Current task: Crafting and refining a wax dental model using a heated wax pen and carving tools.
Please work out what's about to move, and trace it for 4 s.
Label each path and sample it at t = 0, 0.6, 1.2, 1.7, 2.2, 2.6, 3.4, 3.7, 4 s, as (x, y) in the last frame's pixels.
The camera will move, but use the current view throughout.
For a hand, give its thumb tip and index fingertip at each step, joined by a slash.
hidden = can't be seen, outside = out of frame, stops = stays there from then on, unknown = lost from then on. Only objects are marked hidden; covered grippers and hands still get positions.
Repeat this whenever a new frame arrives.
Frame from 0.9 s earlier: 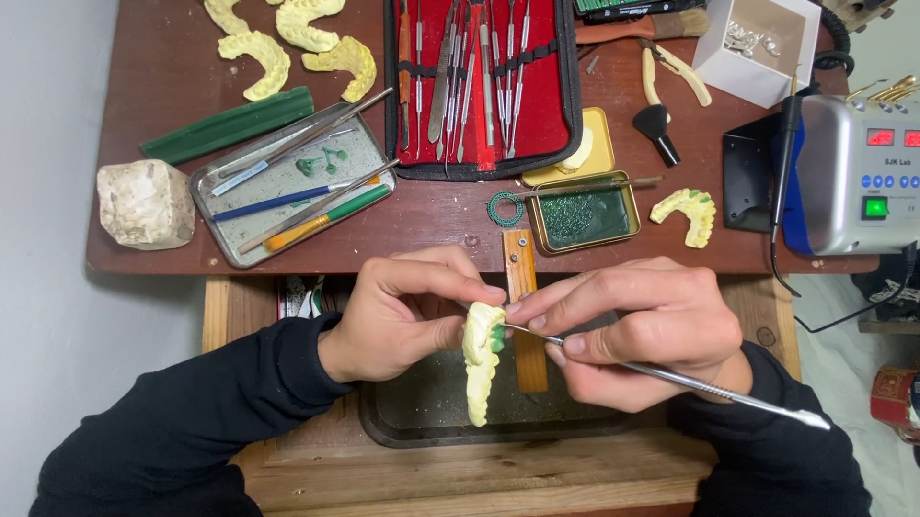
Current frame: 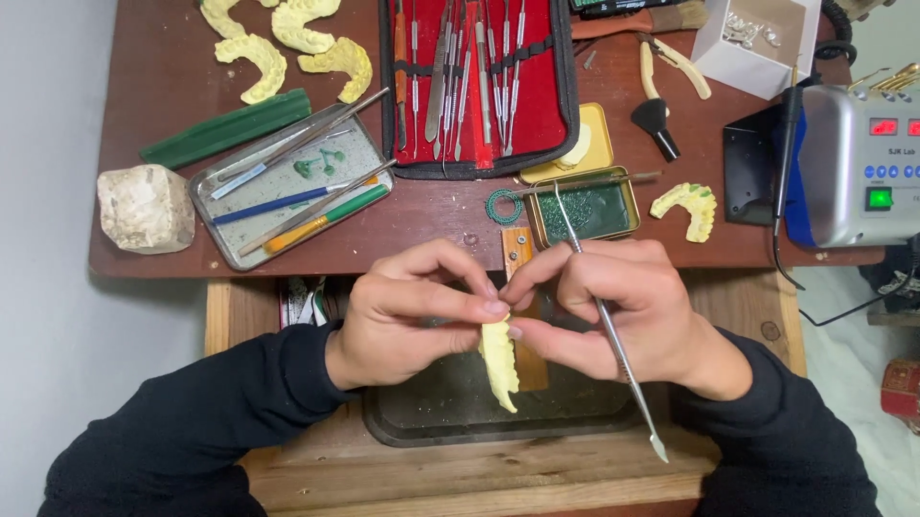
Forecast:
yellow dental arch cast: (497, 359) (487, 363) (484, 375) (483, 384) (484, 386) (484, 387) (487, 391) (483, 384) (488, 380)
double-ended steel wax carver: (608, 323) (619, 327) (596, 343) (593, 345) (588, 340) (588, 339) (594, 340) (607, 331) (612, 330)
left hand: (490, 336)/(496, 311) (483, 324)/(497, 313) (466, 360)/(504, 355) (490, 367)/(505, 365) (489, 374)/(508, 364) (491, 374)/(507, 364) (480, 376)/(509, 366) (489, 358)/(498, 348) (491, 357)/(501, 342)
right hand: (508, 327)/(600, 320) (510, 323)/(612, 319) (508, 347)/(577, 350) (502, 351)/(574, 355) (497, 352)/(575, 354) (497, 354)/(576, 352) (502, 354)/(579, 348) (505, 349)/(600, 338) (508, 336)/(607, 334)

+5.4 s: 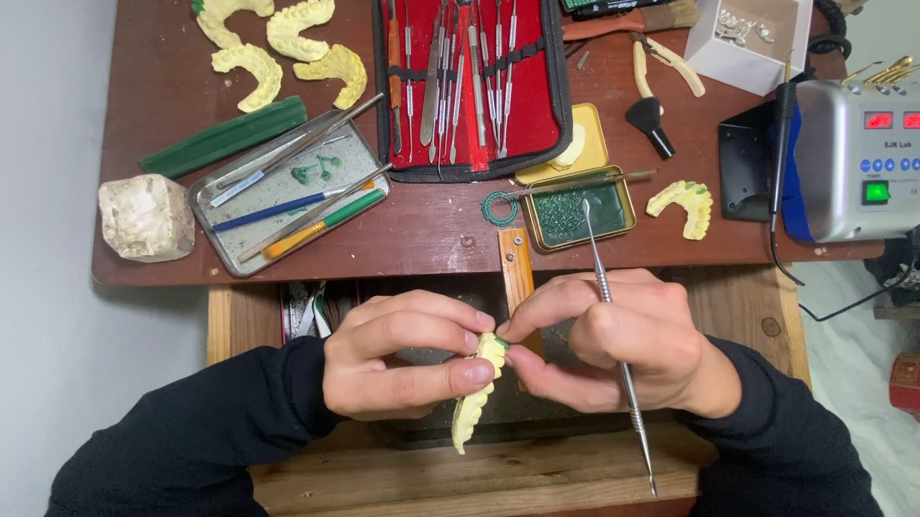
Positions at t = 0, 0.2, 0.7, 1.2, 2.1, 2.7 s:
yellow dental arch cast: (477, 391) (476, 393) (475, 393) (442, 330) (463, 240) (443, 227)
double-ended steel wax carver: (620, 348) (621, 349) (617, 354) (649, 349) (687, 310) (606, 219)
small green wax tooth pattern: (502, 343) (500, 344) (508, 343) (516, 342) (544, 291) (504, 299)
left hand: (478, 372)/(483, 369) (480, 374)/(481, 370) (475, 370)/(480, 367) (459, 324)/(456, 291) (467, 224)/(461, 198) (502, 310)/(499, 297)
right hand: (504, 352)/(606, 358) (504, 354)/(602, 359) (504, 359)/(599, 366) (521, 353)/(628, 363) (554, 302)/(667, 318) (559, 175)/(589, 172)

